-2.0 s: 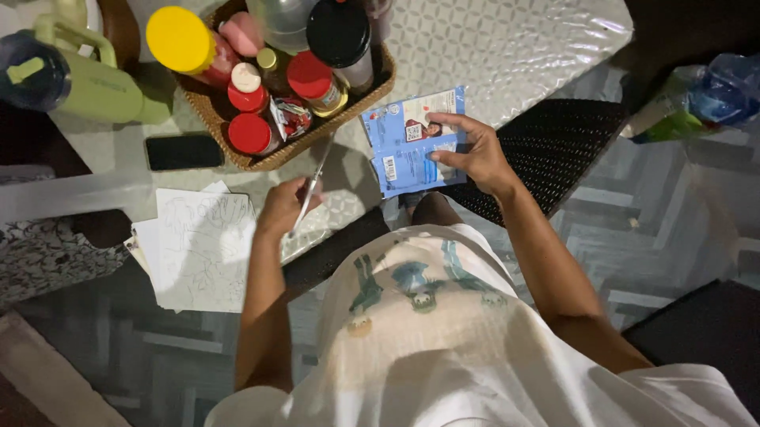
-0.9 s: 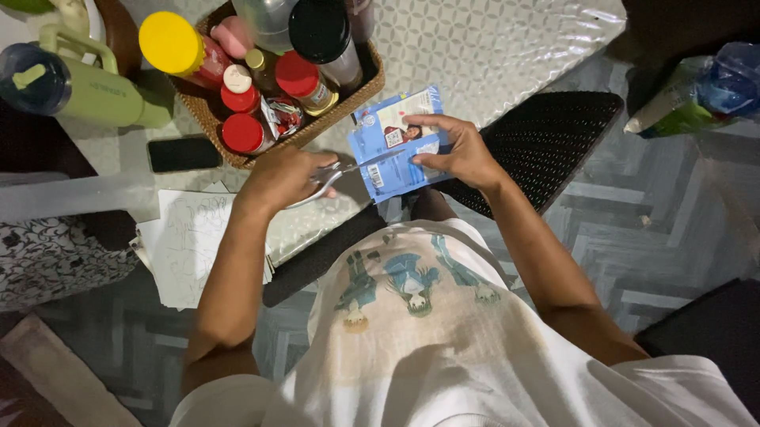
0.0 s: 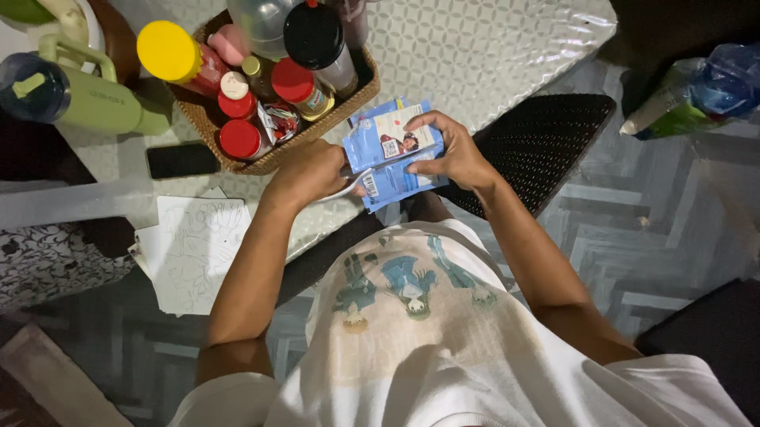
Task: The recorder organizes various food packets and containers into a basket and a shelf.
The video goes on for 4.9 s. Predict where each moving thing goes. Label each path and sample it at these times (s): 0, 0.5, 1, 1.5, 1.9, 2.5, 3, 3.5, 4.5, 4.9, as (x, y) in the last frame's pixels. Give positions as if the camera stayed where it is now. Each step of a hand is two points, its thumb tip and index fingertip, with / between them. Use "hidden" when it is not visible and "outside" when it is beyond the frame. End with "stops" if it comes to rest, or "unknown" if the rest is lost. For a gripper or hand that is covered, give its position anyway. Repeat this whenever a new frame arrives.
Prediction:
metal scissors: (362, 176) (378, 173) (311, 185) (298, 188) stops
blue sachet with barcode: (400, 183) (396, 192) (439, 131) (449, 147) (477, 165) (461, 158) (434, 150) (284, 155) (201, 107) (184, 104)
blue packet strip with photo: (393, 136) (376, 143) (472, 72) (473, 84) stops
blue and red sachet: (378, 111) (378, 111) (378, 111) (381, 123) (401, 128) (390, 152) (372, 166) (216, 179) (161, 104) (158, 101)
left hand: (350, 187)/(340, 172) (364, 193)/(359, 171) (310, 196)/(300, 179) (373, 137)/(376, 117) (381, 123)/(381, 115) (390, 157)/(389, 150) (398, 167)/(396, 161) (304, 173)/(249, 147) (218, 115)/(177, 104) (233, 89)/(207, 71)
right hand: (409, 171)/(409, 130) (404, 182)/(395, 142) (449, 123)/(478, 83) (468, 143)/(468, 133) (492, 169)/(487, 158) (480, 159)/(478, 157) (450, 156)/(452, 152) (323, 187)/(312, 151) (264, 139)/(245, 126) (289, 168)/(276, 158)

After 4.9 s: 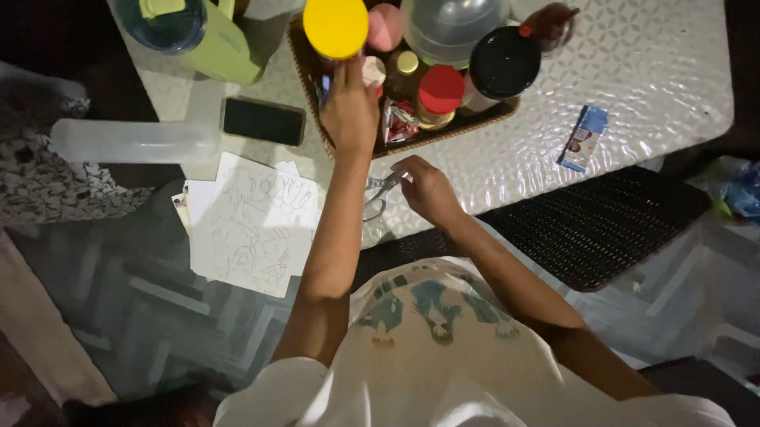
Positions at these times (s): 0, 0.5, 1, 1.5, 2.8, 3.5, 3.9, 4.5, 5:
red-lidded peanut butter jar: (439, 96) (439, 96) (439, 96) (434, 91) (520, 208) (450, 102) (436, 100) stops
small yellow tub: hidden hidden hidden hidden hidden (400, 137) (455, 177) (475, 167) (475, 167)
dark sauce squeeze bottle: (549, 28) (549, 28) (549, 28) (549, 28) (549, 28) (549, 28) (549, 28) (542, 38) (618, 51)
small white-capped bottle: (372, 72) (358, 94) (345, 113) (349, 127) stops
left hand: (375, 83)/(359, 57) (361, 94)/(351, 74) (348, 113)/(347, 108) (395, 125)/(394, 114) (439, 103)/(432, 105) (409, 153)/(372, 107) (464, 193)/(447, 161) (463, 132)/(448, 124) (451, 123)/(431, 84)
right hand: (403, 181)/(395, 168) (428, 193)/(422, 179) (424, 185)/(420, 169) (429, 105)/(440, 65) (516, 228)/(541, 200) (448, 122)/(439, 92) (453, 139)/(449, 119) (555, 20)/(547, 37) (581, 63)/(621, 38)

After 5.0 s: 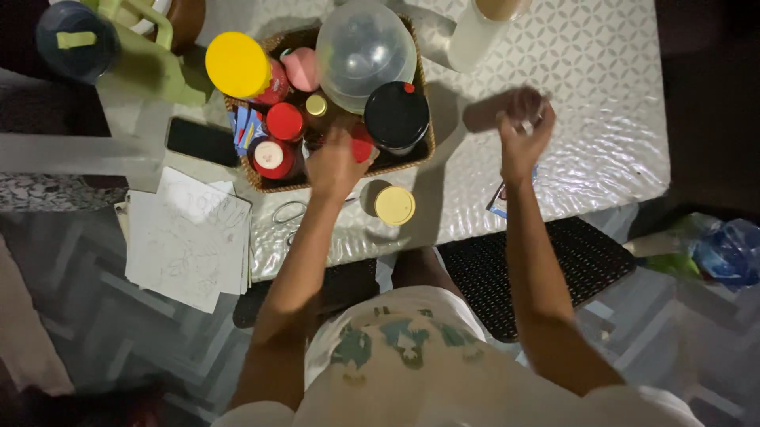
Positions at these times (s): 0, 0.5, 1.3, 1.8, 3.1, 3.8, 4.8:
red-lidded peanut butter jar: (357, 144) (282, 185) (293, 230) (407, 281) outside outside outside
small yellow tub: (394, 206) (397, 205) (401, 203) (453, 258) outside outside outside
dark sauce squeeze bottle: (524, 111) (349, 167) (335, 167) hidden hidden hidden hidden
left hand: (370, 162)/(348, 124) (299, 201)/(256, 156) (306, 247)/(283, 203) (403, 282)/(398, 234) outside outside outside
right hand: (501, 116)/(540, 96) (350, 180)/(361, 141) (410, 204)/(431, 200) (466, 271)/(467, 271) outside outside outside

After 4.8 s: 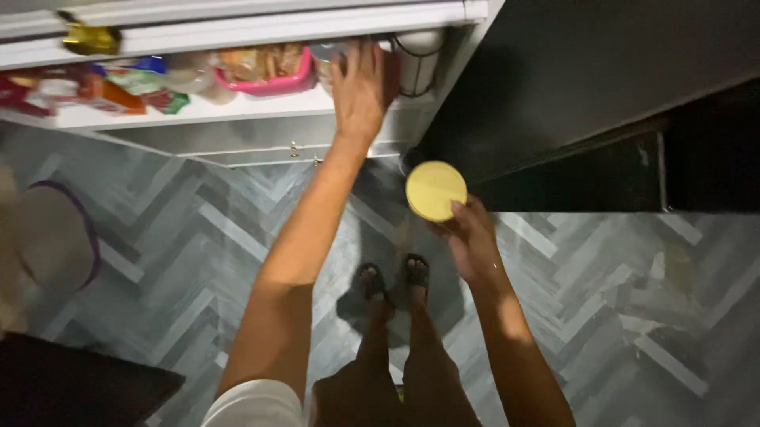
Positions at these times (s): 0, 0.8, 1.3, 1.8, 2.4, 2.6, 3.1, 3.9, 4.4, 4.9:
red-lidded peanut butter jar: (386, 74) (374, 71) (374, 71) (374, 71) (374, 71) (374, 71) (375, 45) (363, 46) hidden hidden
small yellow tub: (436, 192) (403, 128) (370, 66) hidden hidden hidden hidden hidden hidden hidden
left hand: (383, 84)/(377, 42) (377, 99)/(358, 89) (355, 109)/(348, 96) (340, 126)/(329, 110) (338, 154)/(330, 136) (344, 166)/(335, 147) (366, 110)/(351, 77) (449, 257)/(451, 250) outside/(699, 426) outside
right hand: (459, 203)/(451, 192) (422, 139)/(419, 135) (389, 74)/(384, 62) (373, 60)/(367, 54) (383, 81)/(379, 67) (392, 135)/(392, 95) (366, 101)/(358, 56) (474, 306)/(480, 282) outside outside

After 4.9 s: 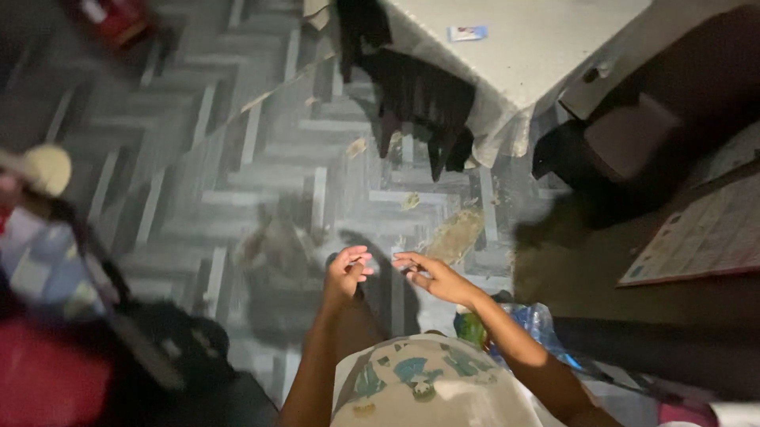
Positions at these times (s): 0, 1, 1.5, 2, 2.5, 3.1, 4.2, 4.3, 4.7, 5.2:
left hand: (362, 261)/(364, 249) (358, 21)/(365, 22) outside outside outside outside outside outside outside outside
right hand: (411, 278)/(396, 257) (389, 29)/(387, 21) outside outside outside outside outside outside outside outside

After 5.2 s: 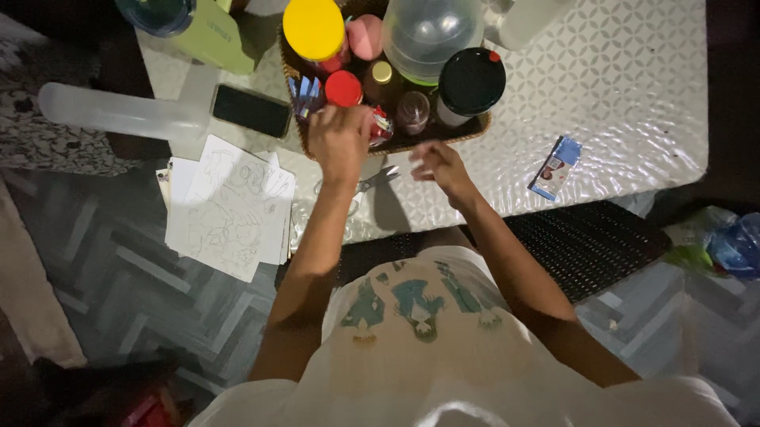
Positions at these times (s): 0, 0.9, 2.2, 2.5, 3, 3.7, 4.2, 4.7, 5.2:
metal scissors: (368, 184) (368, 184) (368, 184) (368, 184) (368, 184) (368, 184) (369, 190) (461, 183) (498, 228)
blue packet strip with photo: (556, 167) (556, 167) (556, 167) (556, 167) (556, 167) (556, 163) (537, 171) (540, 272) (598, 393)
woven basket: (384, 82) (384, 82) outside outside outside outside outside outside hidden
small red sachet: (378, 125) outside outside outside outside hidden hidden hidden hidden
left hand: (366, 113)/(363, 111) (379, 137)/(363, 123) (318, 56)/(320, 64) (309, 14)/(299, 21) outside/(287, 6) (400, 178)/(403, 165) (364, 193)/(367, 179) (448, 176)/(452, 170) (598, 308)/(624, 301)
right hand: (420, 154)/(416, 150) (441, 152)/(442, 141) (433, 30)/(421, 35) outside outside (533, 175)/(557, 166) (531, 184)/(540, 182) (531, 283)/(536, 266) (593, 399)/(592, 386)

